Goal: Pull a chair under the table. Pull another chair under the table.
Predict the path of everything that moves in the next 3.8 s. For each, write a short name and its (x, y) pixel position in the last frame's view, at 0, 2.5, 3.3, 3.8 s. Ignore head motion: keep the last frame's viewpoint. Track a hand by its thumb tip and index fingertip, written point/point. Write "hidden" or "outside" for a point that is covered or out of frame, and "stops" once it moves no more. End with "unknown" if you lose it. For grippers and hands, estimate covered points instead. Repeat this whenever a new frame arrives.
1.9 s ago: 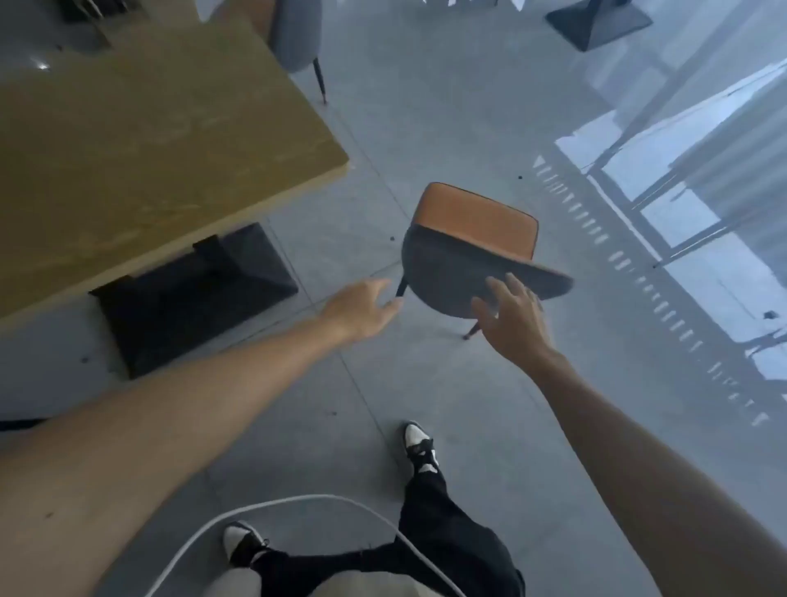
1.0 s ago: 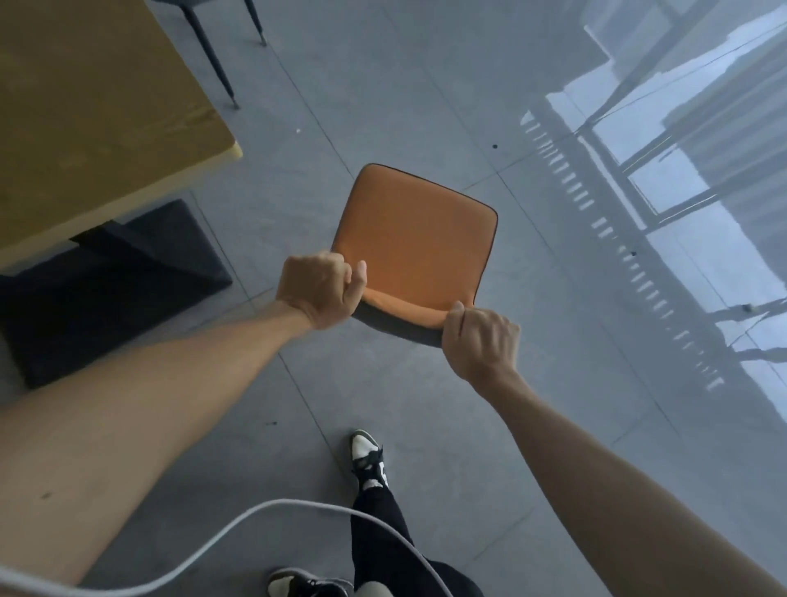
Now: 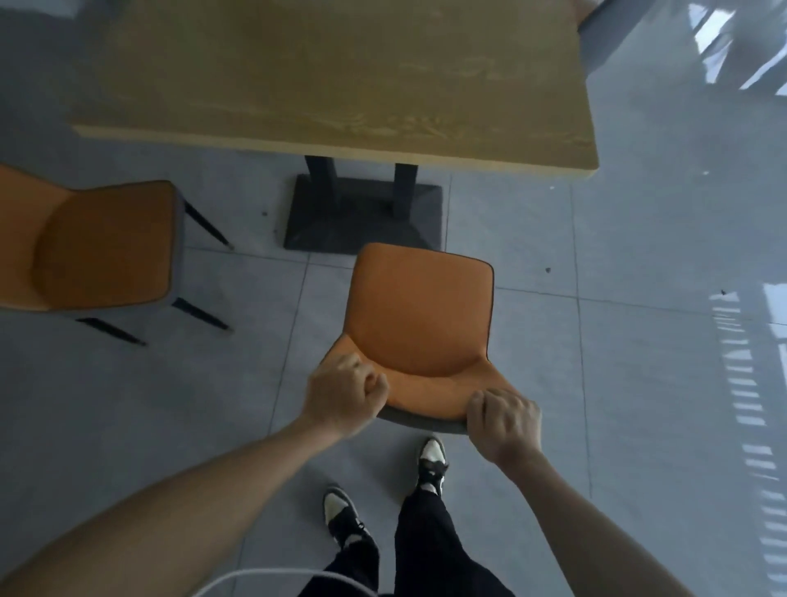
orange chair with grey back: (418, 338) hidden (446, 273) (446, 273)
orange chair with grey back: (80, 246) (80, 246) (91, 247) (100, 384)
left hand: (379, 370)/(365, 392) outside outside outside
right hand: (482, 392)/(491, 425) outside outside outside

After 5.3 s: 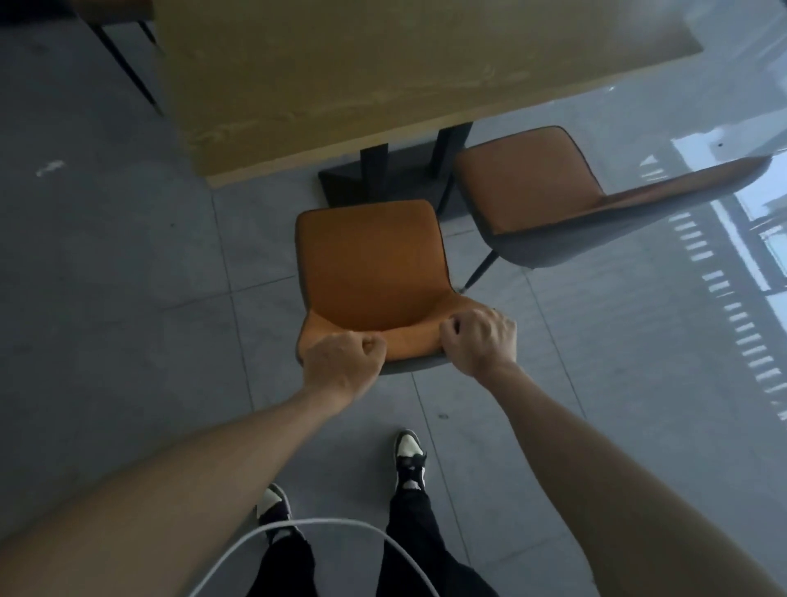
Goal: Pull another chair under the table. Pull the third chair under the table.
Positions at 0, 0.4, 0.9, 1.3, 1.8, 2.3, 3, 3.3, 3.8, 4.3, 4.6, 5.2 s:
orange chair with grey back: (379, 286) (377, 234) (350, 237) (417, 284) stops
orange chair with grey back: (113, 15) (113, 15) (113, 15) (113, 15) (113, 15) (113, 15) (113, 15) (113, 15) outside stops
left hand: (374, 333)/(361, 369) (374, 272)/(368, 306) (368, 281)/(359, 308) (150, 262)/(131, 281) outside outside outside outside outside outside outside outside
right hand: (453, 321)/(466, 345) (451, 258)/(464, 276) (440, 262)/(446, 274) unknown

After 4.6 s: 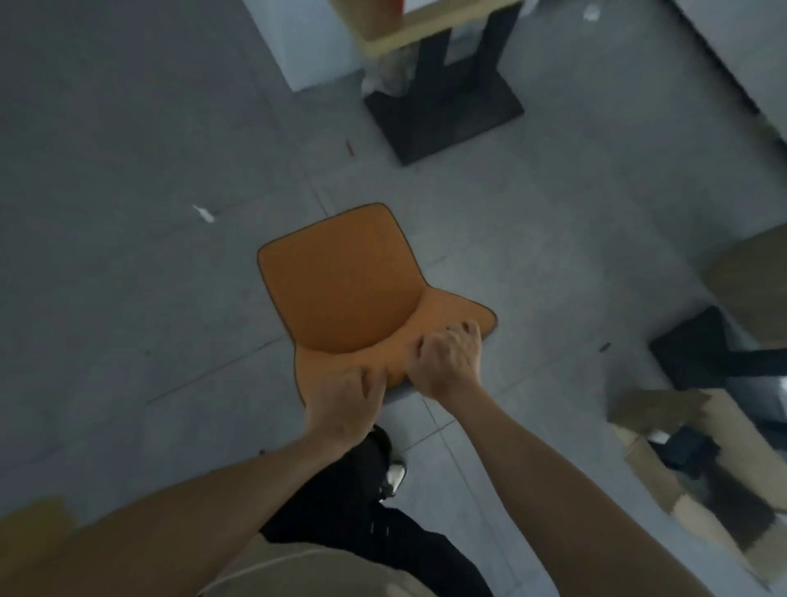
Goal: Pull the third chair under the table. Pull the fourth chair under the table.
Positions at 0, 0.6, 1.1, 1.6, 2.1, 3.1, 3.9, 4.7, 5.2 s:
orange chair with grey back: (363, 308) (368, 309) (397, 335) (470, 467) (498, 512) (312, 584) outside outside outside
left hand: (378, 368)/(367, 396) (383, 379)/(379, 406) (475, 410)/(492, 434) (671, 580)/(682, 574) outside outside outside outside unknown
right hand: (419, 341)/(435, 371) (432, 360)/(466, 367) (520, 371)/(552, 358) (657, 506)/(667, 462) (695, 547)/(693, 508) outside outside outside outside

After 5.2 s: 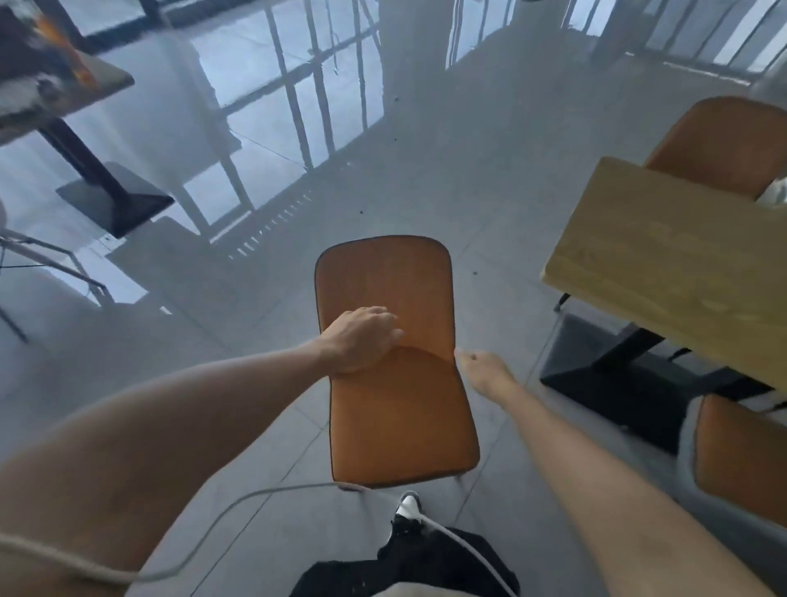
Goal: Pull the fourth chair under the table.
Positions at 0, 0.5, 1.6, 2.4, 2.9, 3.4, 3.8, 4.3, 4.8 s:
orange chair with grey back: (396, 363) (396, 363) (370, 452) (398, 544) (476, 530) (525, 508) (549, 482) (578, 427) (573, 414)
right hand: (459, 350)/(463, 378) (358, 266)/(369, 287) (225, 392)/(261, 389) outside outside outside outside (735, 514)/(724, 534) (703, 484)/(701, 502)

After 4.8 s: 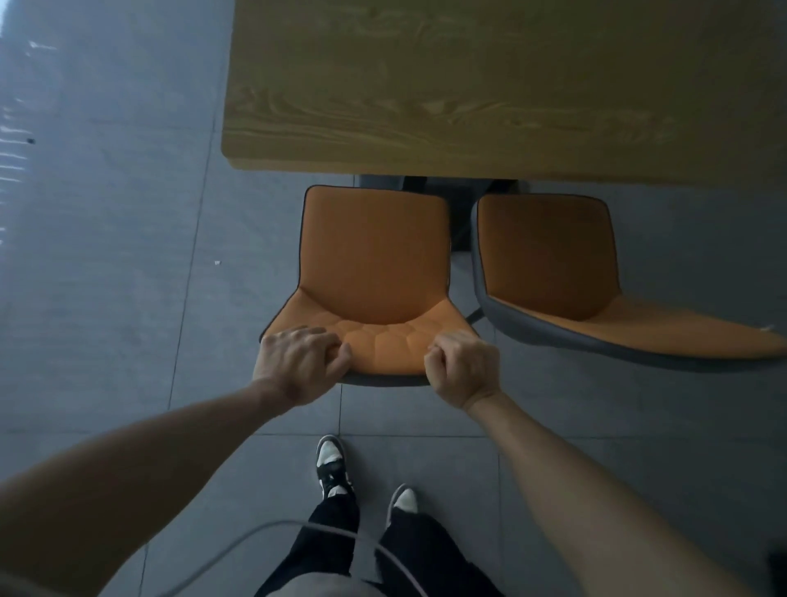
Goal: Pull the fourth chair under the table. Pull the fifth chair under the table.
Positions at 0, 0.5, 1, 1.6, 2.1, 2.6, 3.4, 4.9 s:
orange chair with grey back: (559, 281) (563, 273) (558, 270) (552, 311) (557, 316) (572, 325) (565, 290) (563, 282)
orange chair with grey back: (373, 286) (380, 280) (380, 282) (395, 308) (400, 309) (419, 323) (410, 284) (412, 288)
left hand: (344, 344)/(322, 358) (483, 376)/(435, 364) (495, 372)/(453, 358) (517, 397)/(485, 396) (529, 391)/(497, 394) (553, 423)/(529, 429) (527, 372)/(505, 377) (530, 343)/(515, 370)
right hand: (438, 349)/(442, 366) (549, 347)/(562, 331) (621, 354)/(611, 326) (617, 422)/(611, 406) (617, 421)/(612, 409) (662, 453)/(662, 445) (640, 387)/(638, 381) (626, 332)/(619, 346)

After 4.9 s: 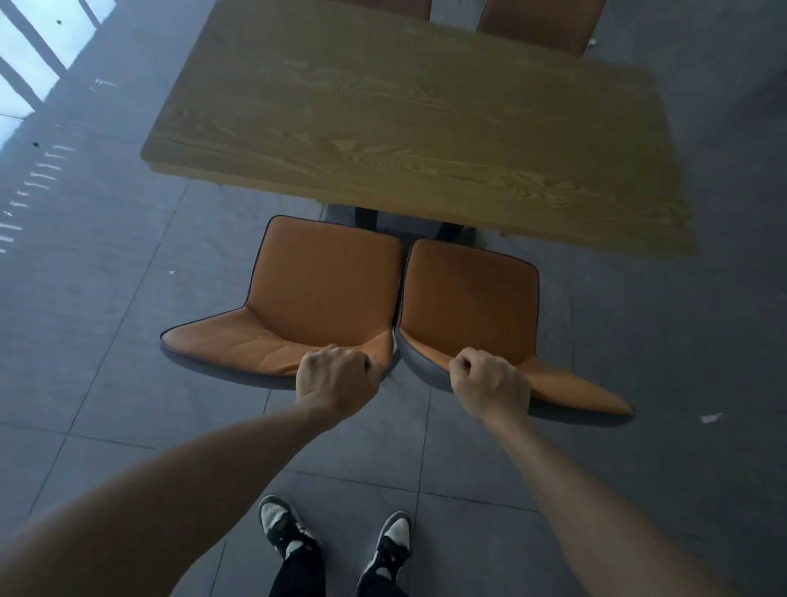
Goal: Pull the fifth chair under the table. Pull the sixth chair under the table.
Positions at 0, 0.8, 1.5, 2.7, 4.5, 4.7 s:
orange chair with grey back: (541, 22) (541, 22) (541, 22) (541, 22) (520, 28) (522, 47)
orange chair with grey back: (477, 326) (466, 290) stops
orange chair with grey back: (314, 305) (278, 288) stops
left hand: (367, 354)/(350, 381) (143, 327)/(155, 324) outside outside outside outside
right hand: (460, 356)/(462, 374) (214, 327)/(243, 317) (45, 78)/(70, 99) outside outside outside

